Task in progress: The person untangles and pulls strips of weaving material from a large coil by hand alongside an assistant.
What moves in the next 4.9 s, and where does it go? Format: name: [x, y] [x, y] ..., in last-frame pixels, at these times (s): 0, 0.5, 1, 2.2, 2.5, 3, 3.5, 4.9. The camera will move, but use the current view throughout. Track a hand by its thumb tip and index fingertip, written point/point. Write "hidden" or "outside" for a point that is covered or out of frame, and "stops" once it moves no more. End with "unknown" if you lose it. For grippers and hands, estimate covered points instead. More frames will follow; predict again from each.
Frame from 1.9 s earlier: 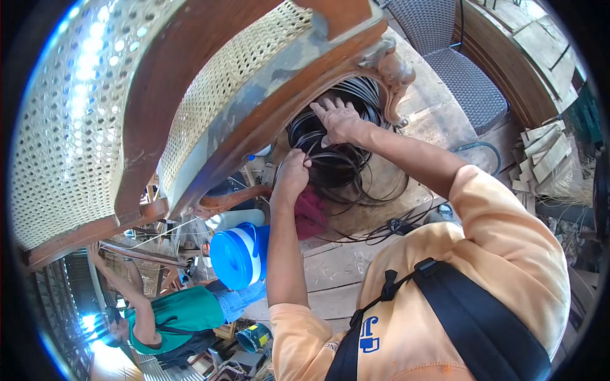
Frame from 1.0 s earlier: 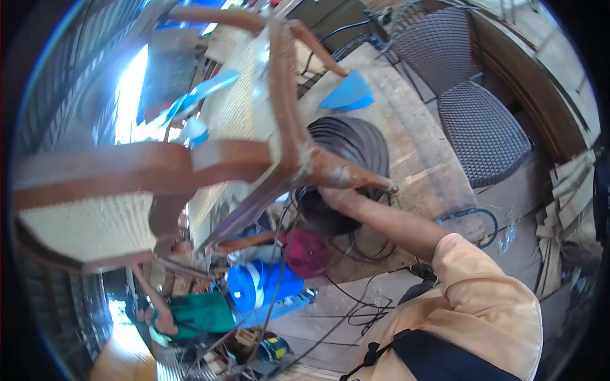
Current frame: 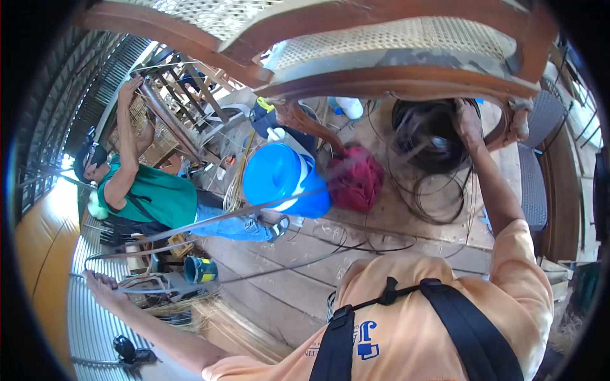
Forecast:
dark brown weaving strip: [191, 229] [245, 237] [284, 242] [363, 310] [397, 247] [411, 160] [361, 160] [403, 158]

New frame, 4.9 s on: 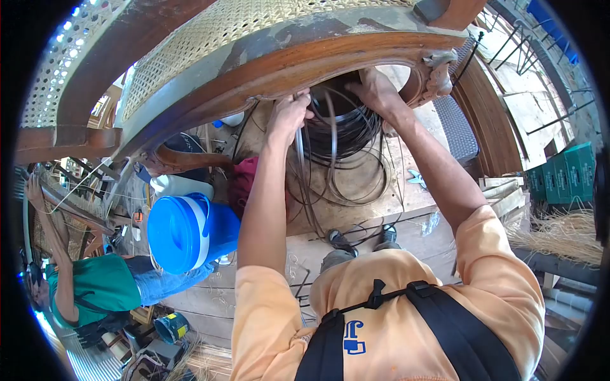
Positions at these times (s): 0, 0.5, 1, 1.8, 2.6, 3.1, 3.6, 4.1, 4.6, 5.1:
dark brown weaving strip: [301, 157] [324, 158] [300, 164] [296, 164] [315, 174] [315, 180] [316, 173] [287, 160] [287, 164] [265, 186]
left hand: [305, 96]/[307, 92] [332, 95]/[332, 97] [297, 100]/[295, 92] [291, 104]/[291, 101] [313, 119]/[312, 114] [315, 133]/[311, 135] [314, 138]/[315, 129] [279, 105]/[277, 103] [287, 121]/[289, 125] [278, 129]/[281, 135]
right hand: [348, 80]/[349, 64] [339, 100]/[334, 101] [323, 91]/[321, 87] [321, 88]/[317, 82] [326, 89]/[323, 84] [333, 122]/[334, 120] [323, 120]/[319, 116] [340, 157]/[333, 156] [344, 163]/[337, 155] [372, 144]/[367, 136]

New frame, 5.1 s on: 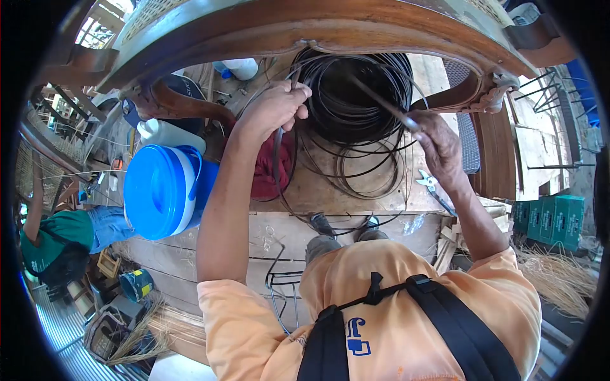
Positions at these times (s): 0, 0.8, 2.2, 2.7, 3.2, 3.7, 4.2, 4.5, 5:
dark brown weaving strip: [278, 152] [273, 186] [323, 298] [333, 343] [380, 345] [395, 310] [365, 92] [378, 74] [379, 166]
left hand: [309, 91]/[308, 99] [291, 119]/[293, 125] outside outside outside [367, 333]/[361, 329] [367, 143]/[361, 137] [361, 89]/[361, 84] [352, 94]/[348, 95]
right hand: [412, 137]/[410, 127] [416, 144]/[416, 135] [416, 192]/[411, 194] [418, 189]/[415, 193] [438, 176]/[430, 168] [453, 141]/[446, 132] [374, 63]/[379, 62] [372, 65]/[370, 64] [455, 132]/[455, 127]

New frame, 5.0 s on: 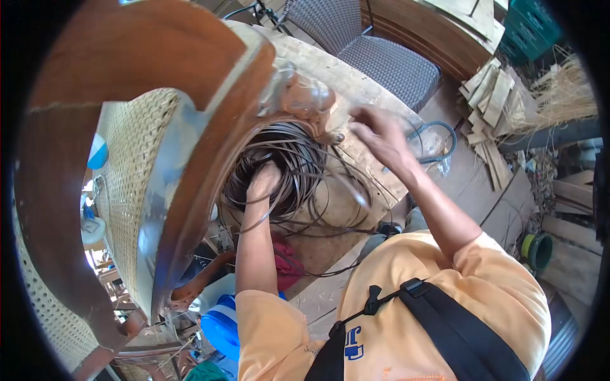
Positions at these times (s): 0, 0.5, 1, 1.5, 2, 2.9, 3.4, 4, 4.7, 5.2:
dark brown weaving strip: [348, 186] [317, 212] [328, 223] [353, 321] [338, 313] [316, 293] [315, 270] [296, 266] [296, 289] [285, 293]
left hand: [274, 165]/[276, 164] [288, 188]/[285, 188] [289, 218]/[284, 221] [316, 273]/[304, 260] [290, 274]/[289, 266] [288, 295]/[285, 284] [277, 285]/[276, 273] [269, 274]/[271, 265] [272, 288]/[275, 282] [286, 278]/[288, 271]
right hand: [344, 132]/[346, 120] [310, 142]/[308, 121] [345, 161]/[339, 126] [293, 195]/[282, 184] [318, 216]/[292, 207] [296, 218]/[291, 211] [283, 196]/[286, 193] [281, 199]/[288, 198] [249, 234]/[246, 236] [285, 269]/[272, 275]

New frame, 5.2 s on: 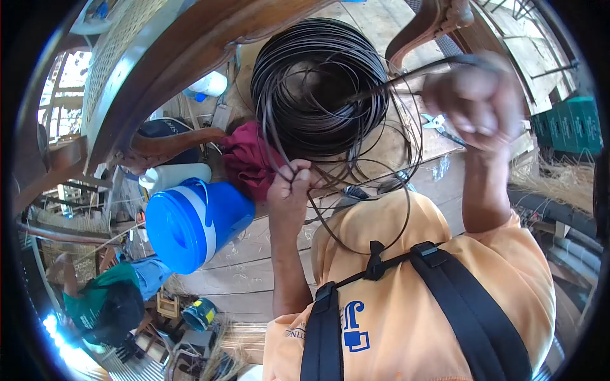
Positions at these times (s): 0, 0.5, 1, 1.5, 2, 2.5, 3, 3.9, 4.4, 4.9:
dark brown weaving strip: [334, 167] [341, 160] [343, 156] [337, 126] [337, 122] [341, 121] [341, 118] [331, 116] [334, 116] [339, 113]
left hand: [305, 169]/[307, 164] [308, 160]/[308, 155] [314, 155]/[314, 153] [294, 135]/[296, 134] [292, 144]/[294, 143] [293, 139]/[292, 138] [292, 137]/[291, 135] [287, 134]/[281, 132] [285, 135]/[279, 130] [290, 129]/[283, 124]
right hand: [479, 76]/[431, 85] [368, 76]/[389, 69] [312, 90]/[319, 87] [327, 88]/[327, 87] [327, 108]/[325, 103] [322, 82]/[331, 87] [321, 79]/[324, 76] [325, 99]/[322, 96] [322, 88]/[323, 89] [328, 71]/[327, 74]

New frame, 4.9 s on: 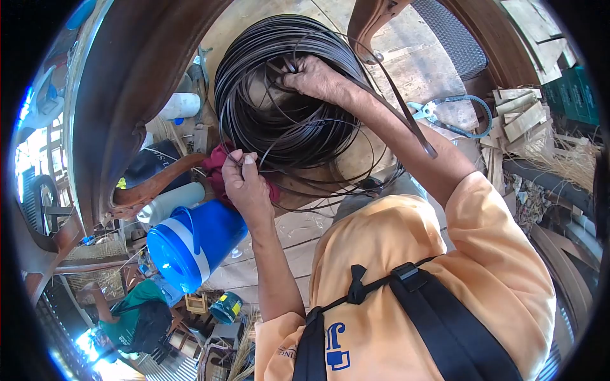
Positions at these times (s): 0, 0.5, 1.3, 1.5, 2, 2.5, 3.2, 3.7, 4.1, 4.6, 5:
dark brown weaving strip: [300, 126] [293, 129] [322, 128] [318, 128] [316, 109] [312, 140] [298, 132] [297, 143] [308, 133] [300, 144] [292, 138]
left hand: [247, 158]/[241, 153] [245, 157]/[238, 152] [236, 152]/[215, 143] [264, 120]/[258, 106] [287, 129]/[279, 133] [326, 148]/[314, 130] [320, 133]/[310, 121] [321, 121]/[310, 112] [327, 122]/[313, 111] [330, 122]/[310, 111] [333, 122]/[309, 104]
right hand: [281, 80]/[283, 82] [285, 67]/[287, 71] [291, 113]/[293, 108] [292, 120]/[294, 112] [347, 144]/[321, 119] [340, 100]/[307, 78] [287, 41]/[287, 38] [292, 86]/[295, 80] [289, 75]/[290, 68] [300, 94]/[299, 90] [310, 108]/[301, 103]

